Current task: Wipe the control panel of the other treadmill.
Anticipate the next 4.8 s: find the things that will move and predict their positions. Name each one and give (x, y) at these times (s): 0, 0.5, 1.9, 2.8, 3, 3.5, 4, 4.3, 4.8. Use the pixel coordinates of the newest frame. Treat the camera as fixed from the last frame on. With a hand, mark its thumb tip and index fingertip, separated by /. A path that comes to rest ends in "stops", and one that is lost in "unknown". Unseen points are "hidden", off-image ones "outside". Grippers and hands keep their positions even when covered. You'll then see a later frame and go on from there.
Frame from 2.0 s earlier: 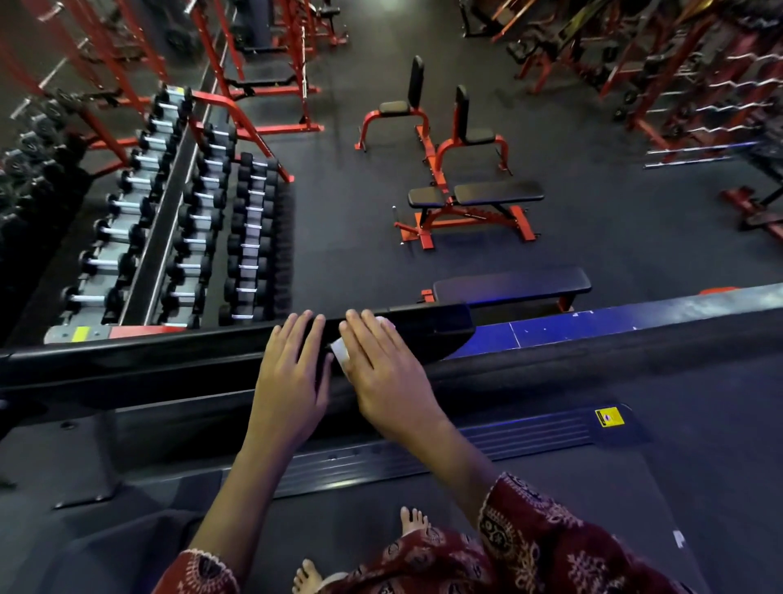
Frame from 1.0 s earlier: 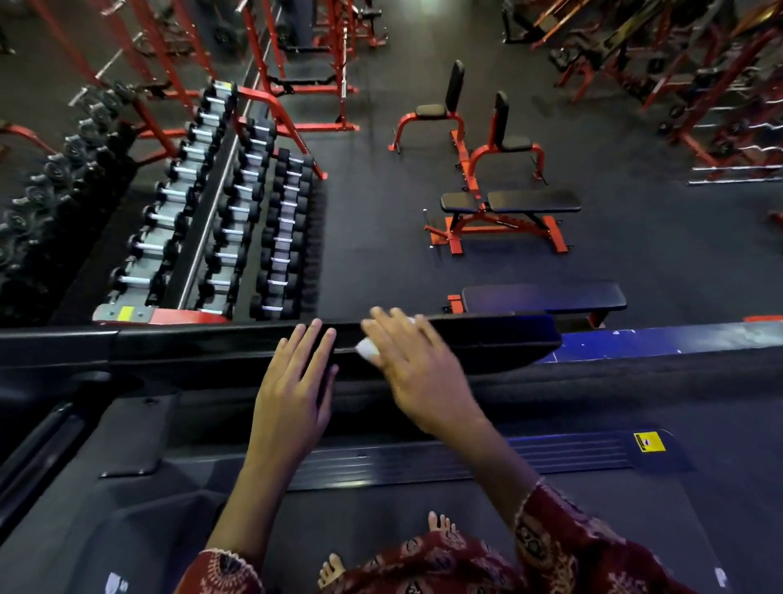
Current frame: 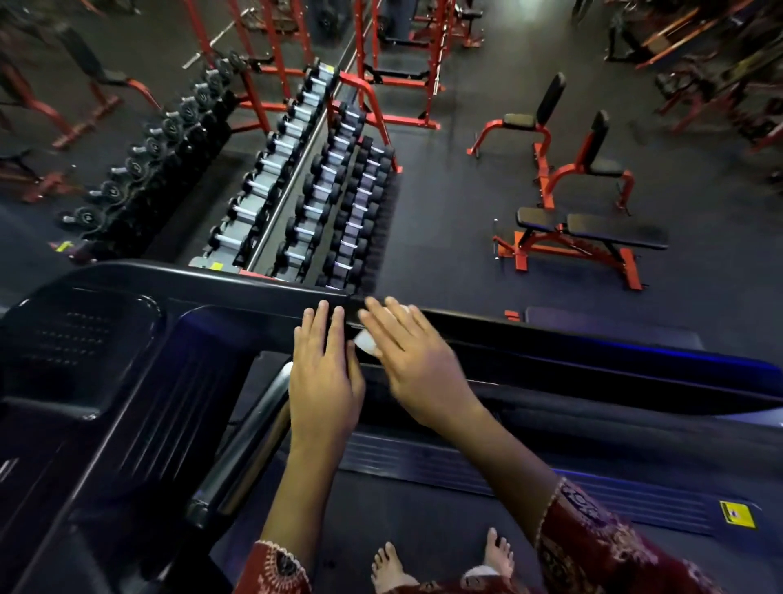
white cleaning wipe: (369, 339) (376, 327) (671, 393) (720, 398) (609, 379) (601, 381) (622, 385) (588, 374) (621, 387)
left hand: (344, 340)/(331, 312) (357, 346)/(342, 315) (626, 402)/(650, 383) (604, 402)/(625, 386) (579, 398)/(586, 376) (539, 394)/(537, 372) (527, 389)/(526, 370) (529, 387)/(526, 368) (544, 391)/(544, 374)
right hand: (387, 347)/(375, 311) (405, 337)/(396, 304) (655, 403)/(700, 401) (712, 403)/(770, 396) (610, 386)/(628, 379) (609, 386)/(638, 386) (607, 392)/(648, 386) (607, 385)/(633, 369) (637, 397)/(646, 398)

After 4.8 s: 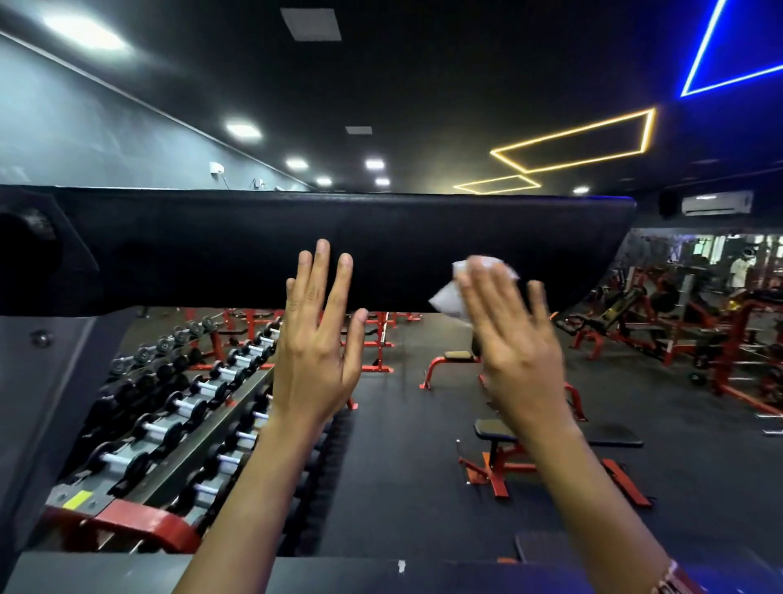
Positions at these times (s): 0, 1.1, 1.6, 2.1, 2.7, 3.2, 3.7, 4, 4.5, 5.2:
white cleaning wipe: (461, 289) (535, 285) (580, 238) (509, 264) (389, 249) (318, 268) (393, 266) (468, 270) (345, 273) (278, 225)
left hand: (357, 304)/(334, 252) (438, 290)/(417, 238) (444, 283)/(431, 227) (403, 279)/(388, 221) (274, 286)/(243, 230) (252, 296)/(217, 241) (336, 290)/(310, 234) (352, 288)/(325, 234) (308, 290)/(282, 237) (188, 294)/(157, 244)
right hand: (507, 326)/(478, 264) (551, 295)/(577, 244) (575, 255)/(617, 211) (484, 288)/(513, 234) (396, 268)/(403, 207) (334, 297)/(318, 229) (407, 287)/(411, 226) (470, 292)/(496, 244) (375, 294)/(369, 235) (296, 263)/(293, 187)

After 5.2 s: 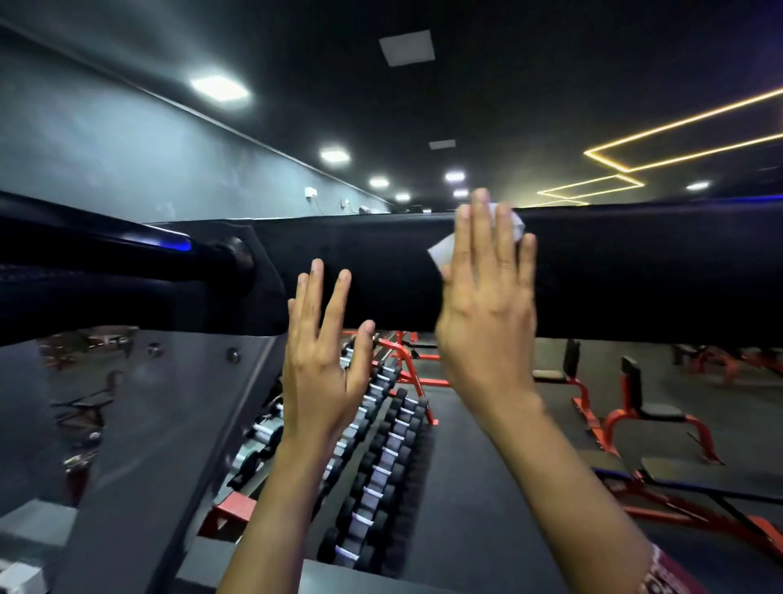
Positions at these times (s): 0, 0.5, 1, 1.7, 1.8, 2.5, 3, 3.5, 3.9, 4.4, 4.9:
white cleaning wipe: (456, 245) (315, 303) (261, 281) (351, 288) (378, 277) (353, 311) (441, 316) (616, 305) (670, 297) (648, 235) (624, 263)
left hand: (363, 317)/(336, 268) (297, 328)/(266, 283) (273, 325)/(243, 286) (296, 307)/(266, 266) (307, 305)/(274, 264) (318, 331)/(294, 285) (400, 338)/(370, 289) (483, 335)/(453, 282) (566, 301)/(543, 242) (577, 294)/(558, 233) (570, 311)/(551, 250)
right hand: (472, 285)/(476, 205) (338, 321)/(311, 266) (273, 277)/(259, 229) (380, 296)/(358, 241) (395, 282)/(390, 224) (372, 322)/(339, 276) (480, 321)/(443, 279) (610, 314)/(627, 250) (677, 288)/(723, 220) (660, 259)/(675, 189) (627, 300)/(649, 236)

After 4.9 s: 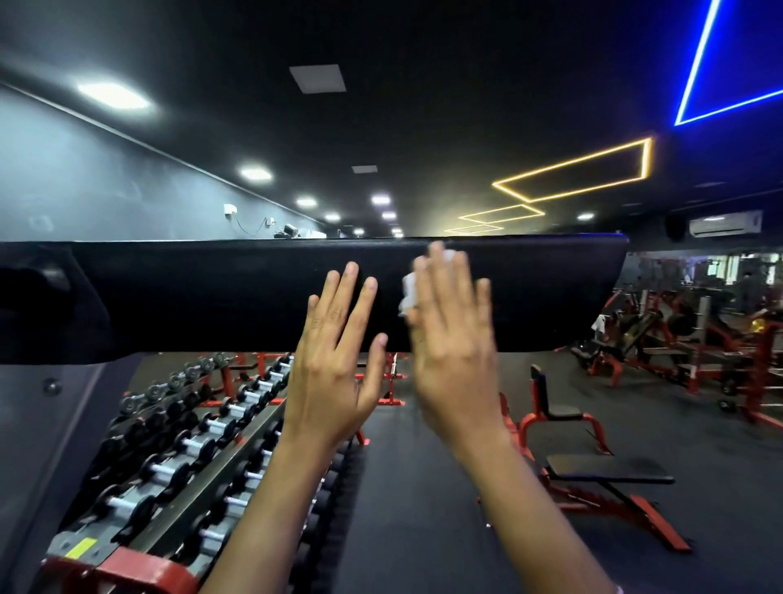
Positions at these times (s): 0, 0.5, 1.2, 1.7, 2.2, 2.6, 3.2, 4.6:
white cleaning wipe: (416, 287) (287, 315) (428, 314) (444, 327) (454, 334) (539, 317) (462, 270) (398, 256)
left hand: (373, 328)/(357, 276) (273, 333)/(247, 282) (305, 336)/(276, 291) (384, 330)/(361, 280) (431, 331)/(413, 279) (434, 328)/(417, 277) (384, 315)/(369, 261) (271, 257)/(278, 244)
right hand: (423, 317)/(429, 264) (317, 331)/(301, 276) (438, 322)/(452, 273) (461, 346)/(474, 291) (469, 350)/(478, 300) (531, 327)/(557, 276) (498, 286)/(515, 224) (410, 264)/(407, 245)

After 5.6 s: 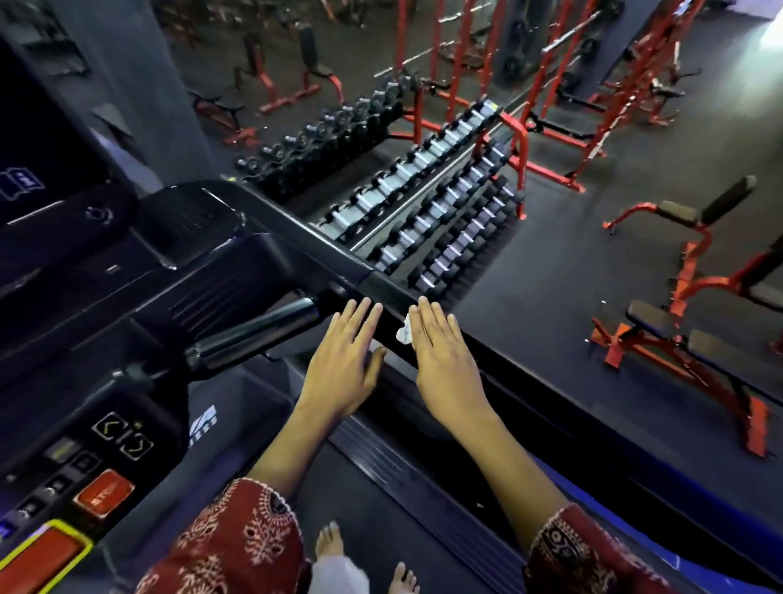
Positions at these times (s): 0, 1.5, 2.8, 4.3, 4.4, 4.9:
white cleaning wipe: (407, 331) (254, 219) (259, 340) (292, 328) (307, 322) (169, 388)
left hand: (381, 346)/(373, 313) (250, 240)/(238, 221) (147, 401)/(131, 369) (226, 355)/(203, 338) (226, 356)/(204, 338) (127, 418)/(97, 384)
right hand: (432, 358)/(419, 310) (264, 220)/(249, 188) (268, 348)/(256, 325) (307, 332)/(297, 301) (324, 331)/(313, 295) (179, 377)/(154, 360)

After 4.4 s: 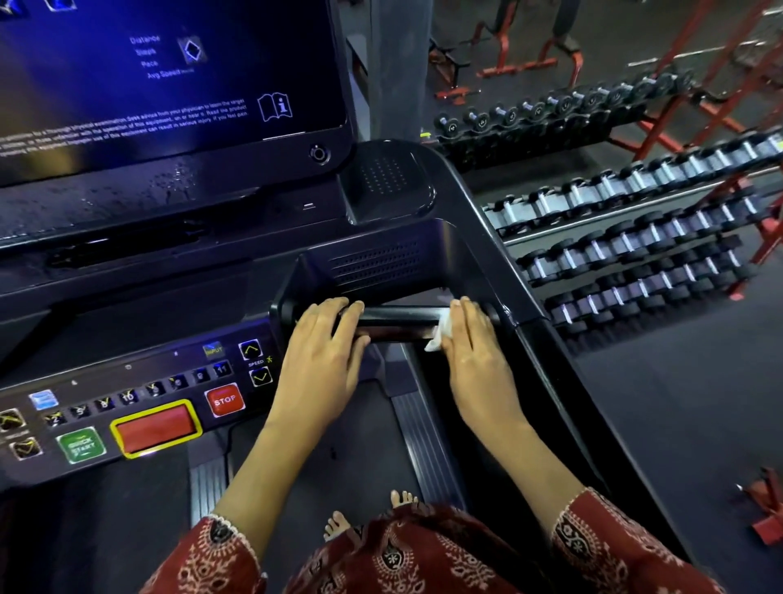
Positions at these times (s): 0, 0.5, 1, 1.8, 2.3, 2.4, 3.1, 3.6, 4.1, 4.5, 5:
white cleaning wipe: (442, 329) (304, 335) (239, 334) (245, 285) (204, 294) (163, 292) (113, 314) (196, 305) (169, 358) (200, 370) (166, 386)
left hand: (360, 332)/(349, 303) (265, 349)/(257, 307) (200, 367)/(185, 329) (201, 319)/(192, 316) (85, 332)/(96, 341) (63, 335)/(80, 346) outside/(12, 314) (45, 369)/(80, 352) (100, 419)/(76, 358) (113, 444)/(91, 388) (84, 475)/(64, 418)
right hand: (454, 346)/(462, 306) (315, 330)/(304, 305) (244, 336)/(229, 305) (254, 280)/(239, 277) (197, 302)/(211, 287) (137, 311)/(152, 300) (102, 314)/(120, 306) (172, 322)/(208, 304) (177, 391)/(180, 341) (209, 398)/(211, 352) (136, 438)/(139, 385)

